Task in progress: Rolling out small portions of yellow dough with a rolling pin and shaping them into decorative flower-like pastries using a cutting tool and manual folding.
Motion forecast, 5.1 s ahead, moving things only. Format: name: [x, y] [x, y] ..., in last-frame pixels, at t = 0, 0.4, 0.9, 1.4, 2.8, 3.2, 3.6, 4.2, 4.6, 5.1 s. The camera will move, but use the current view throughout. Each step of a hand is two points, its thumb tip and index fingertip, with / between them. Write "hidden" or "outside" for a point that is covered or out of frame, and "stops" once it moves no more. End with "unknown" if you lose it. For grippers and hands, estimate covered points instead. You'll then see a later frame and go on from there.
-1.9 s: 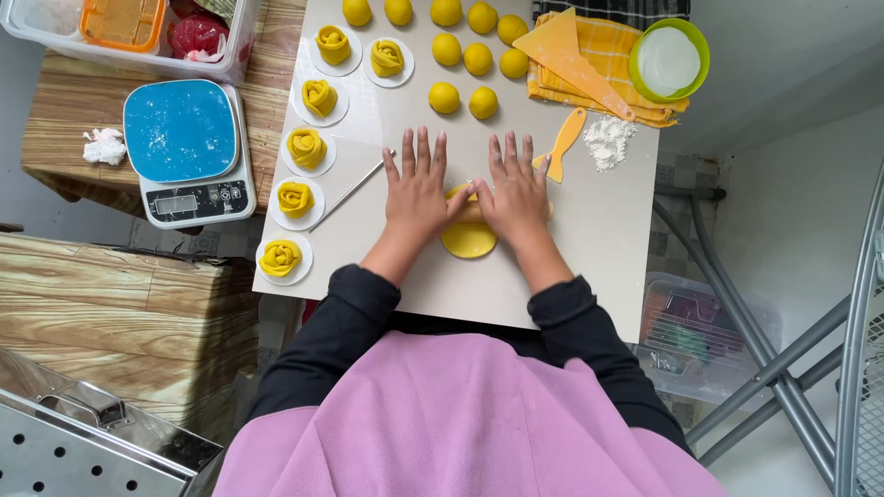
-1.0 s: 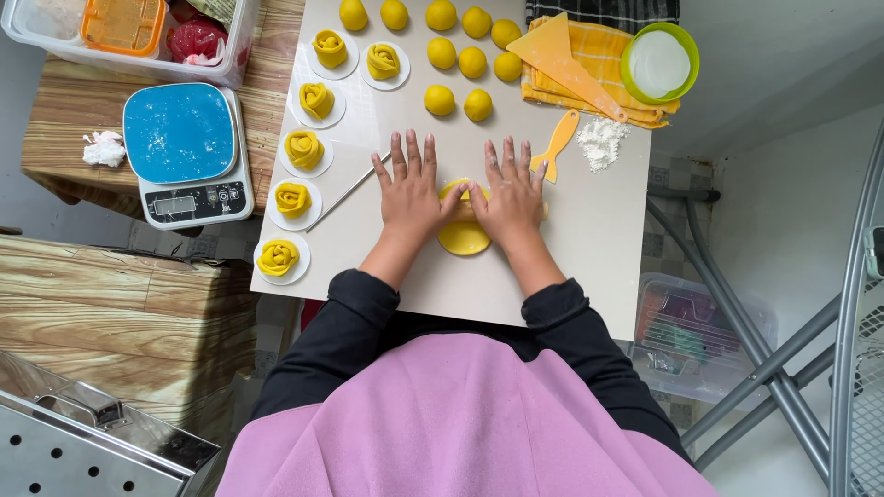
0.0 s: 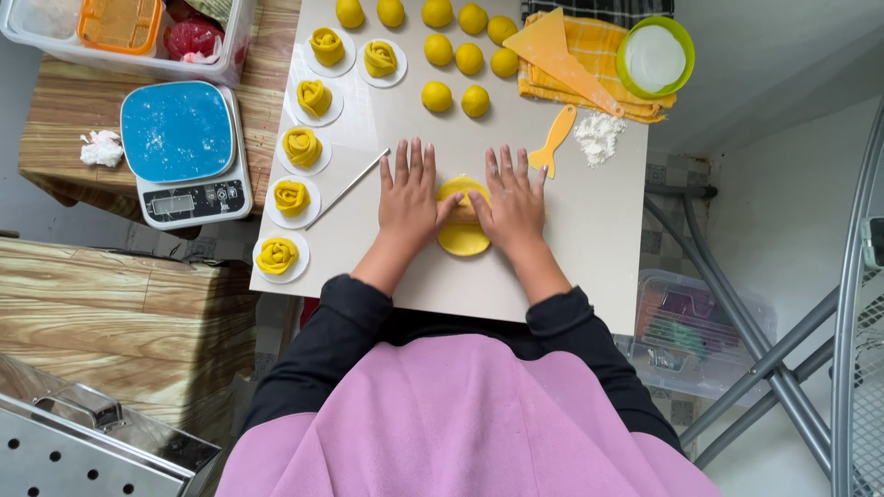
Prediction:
wooden rolling pin: [467, 215] [463, 184] [475, 215] [550, 193] [482, 212] [478, 210] [476, 235] [478, 206] [477, 198] [477, 238]
left hand: [462, 196]/[430, 149] [463, 140]/[427, 95] [463, 200]/[460, 179] [466, 196]/[467, 191] [459, 176]/[444, 143] [461, 174]/[440, 135] [459, 222]/[436, 185] [469, 172]/[439, 124] [466, 150]/[433, 105] [461, 237]/[435, 190]
right hand: [469, 190]/[487, 153] [466, 141]/[491, 91] [471, 230]/[472, 200] [563, 209]/[580, 194] [495, 191]/[510, 162] [497, 183]/[509, 159] [491, 239]/[501, 207] [493, 183]/[508, 150] [492, 166]/[512, 128] [486, 250]/[503, 212]

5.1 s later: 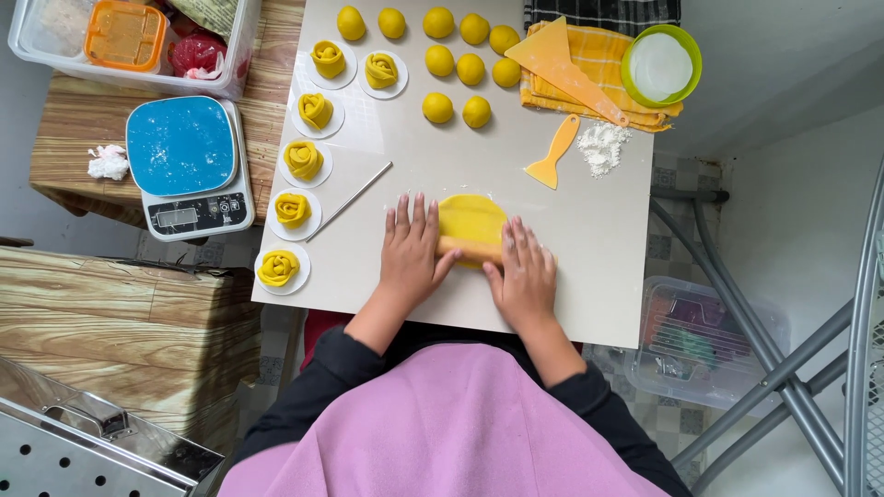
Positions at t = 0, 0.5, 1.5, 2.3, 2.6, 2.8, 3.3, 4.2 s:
wooden rolling pin: [478, 253] [482, 228] [474, 263] [479, 200] [479, 221] [483, 237] [537, 201] [542, 193]
left hand: [462, 251]/[435, 205] [471, 201]/[441, 152] [452, 273]/[426, 227] [472, 150]/[439, 102] [470, 194]/[439, 143] [457, 211]/[441, 181] [475, 211]/[470, 180] [432, 225]/[419, 191]
right hand: [487, 265]/[504, 226] [492, 210]/[509, 177] [481, 289]/[505, 249] [490, 159]/[522, 118] [482, 216]/[504, 172] [489, 254]/[496, 229] [548, 225]/[569, 204] [551, 227]/[573, 204]

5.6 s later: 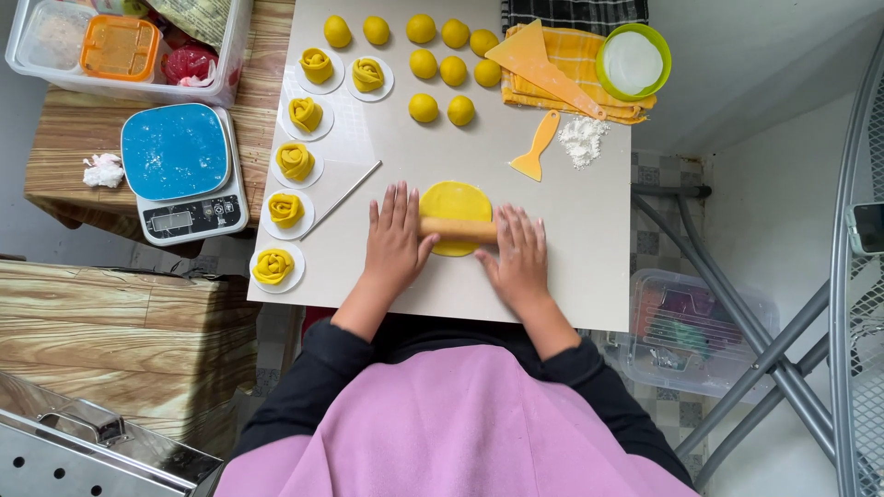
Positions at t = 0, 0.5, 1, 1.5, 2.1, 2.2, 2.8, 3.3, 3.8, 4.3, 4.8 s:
wooden rolling pin: [463, 231] [461, 193] [463, 231] [466, 228] [463, 194] [462, 196] [465, 206] [462, 226] [521, 97] outside outside
left hand: [439, 234]/[415, 193] [446, 161]/[414, 121] [443, 246]/[414, 199] [449, 239]/[416, 192] [449, 175]/[413, 134] [446, 176]/[413, 137] [448, 202]/[424, 165] [426, 246]/[413, 199] [439, 236]/[415, 193] [441, 236]/[420, 192] [448, 244]/[423, 192]
right hand: [473, 253]/[495, 212] [473, 163]/[498, 131] [476, 248]/[493, 209] [476, 244]/[496, 202] [475, 168]/[492, 139] [475, 169]/[489, 142] [478, 194]/[487, 167] [486, 248]/[488, 216] [553, 135]/[564, 108] [560, 27]/outside [574, 134]/[572, 115]

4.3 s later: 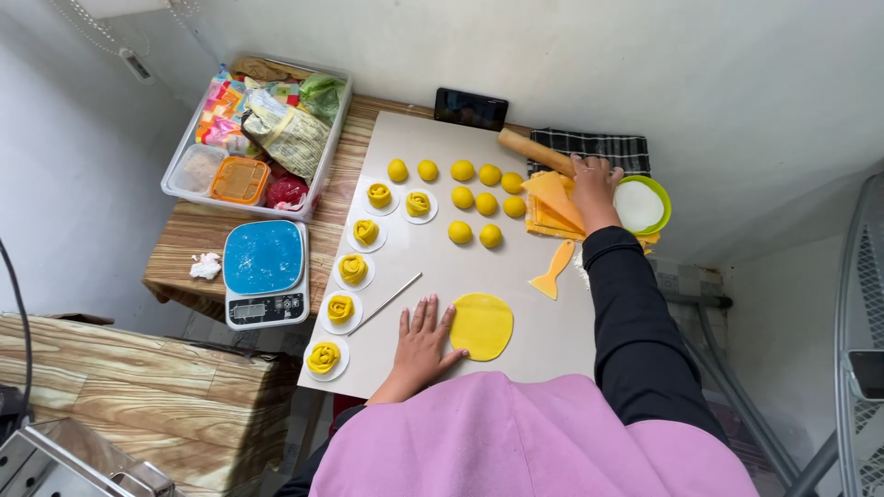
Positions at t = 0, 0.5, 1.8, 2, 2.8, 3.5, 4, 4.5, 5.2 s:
left hand: [468, 348]/[453, 307] [474, 355]/[456, 307] [478, 360]/[459, 309] [482, 371]/[475, 320] [534, 363]/[520, 311] [542, 346]/[523, 292] [536, 352]/[521, 289] [443, 339]/[440, 287] [438, 344]/[431, 287]
right hand: [576, 178]/[574, 157] [587, 266]/[585, 250] [520, 301]/[526, 283] [521, 300]/[527, 283] [520, 300]/[528, 279] [527, 297]/[536, 276] [525, 298]/[536, 277] [476, 322]/[471, 299] [453, 314]/[452, 287]

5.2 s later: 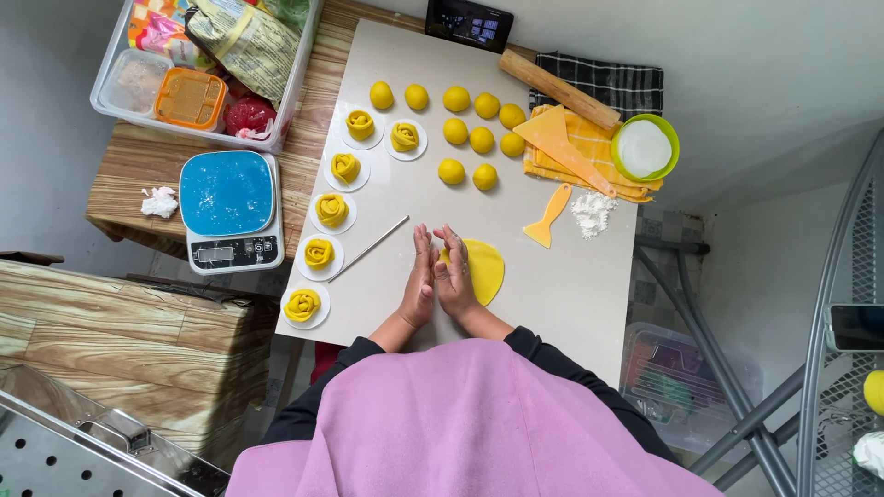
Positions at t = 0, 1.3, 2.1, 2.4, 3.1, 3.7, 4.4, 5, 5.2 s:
wooden rolling pin: [559, 90] [559, 90] [559, 90] [559, 90] [559, 90] [559, 90] [553, 86] [481, 298] [482, 297]
left hand: [426, 292]/[418, 229] [451, 271]/[427, 233] [469, 289]/[469, 282] [473, 328]/[469, 284] [467, 334]/[452, 283] [467, 298]/[451, 253] [473, 301]/[447, 242] [458, 280]/[433, 236] [461, 283]/[439, 240]
right hand: [442, 260]/[441, 230] [454, 253]/[457, 249] [505, 288]/[509, 276] [466, 320]/[467, 287] [467, 324]/[480, 285] [495, 258]/[496, 238] [577, 117]/[589, 101] [507, 309]/[507, 286] [507, 314]/[510, 291]

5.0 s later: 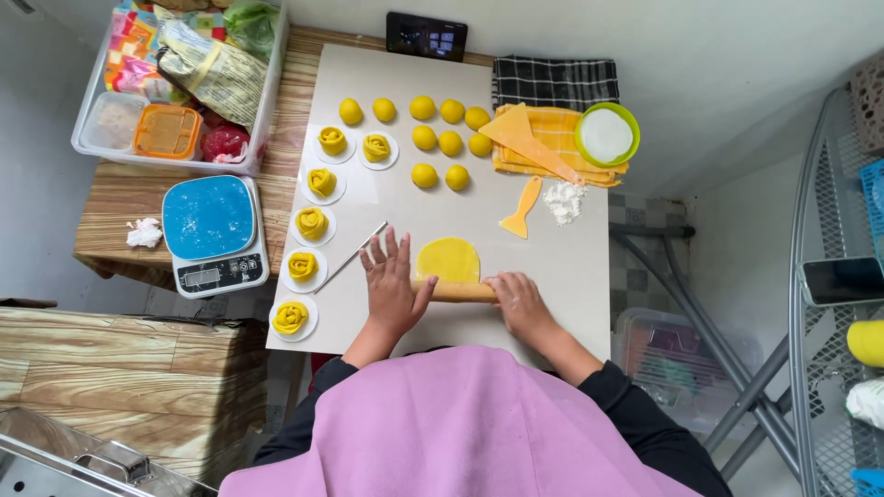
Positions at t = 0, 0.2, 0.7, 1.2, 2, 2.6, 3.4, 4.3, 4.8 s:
wooden rolling pin: [463, 293] [465, 293] [462, 257] [462, 238] [505, 273] [511, 259] [513, 257] [456, 262] [454, 251]
left hand: [437, 276]/[407, 235] [442, 280]/[417, 242] [446, 228]/[415, 187] [441, 184]/[410, 148] [449, 243]/[448, 224] [454, 246]/[453, 231] [416, 276]/[397, 248] [441, 229]/[413, 197] [436, 208]/[408, 179]
right hand: [492, 303]/[490, 280] [492, 308]/[492, 285] [477, 235]/[492, 204] [483, 195]/[501, 163] [522, 295]/[534, 270] [528, 286]/[542, 262] [530, 283]/[544, 261] [463, 255]/[478, 228] [470, 230]/[483, 200]

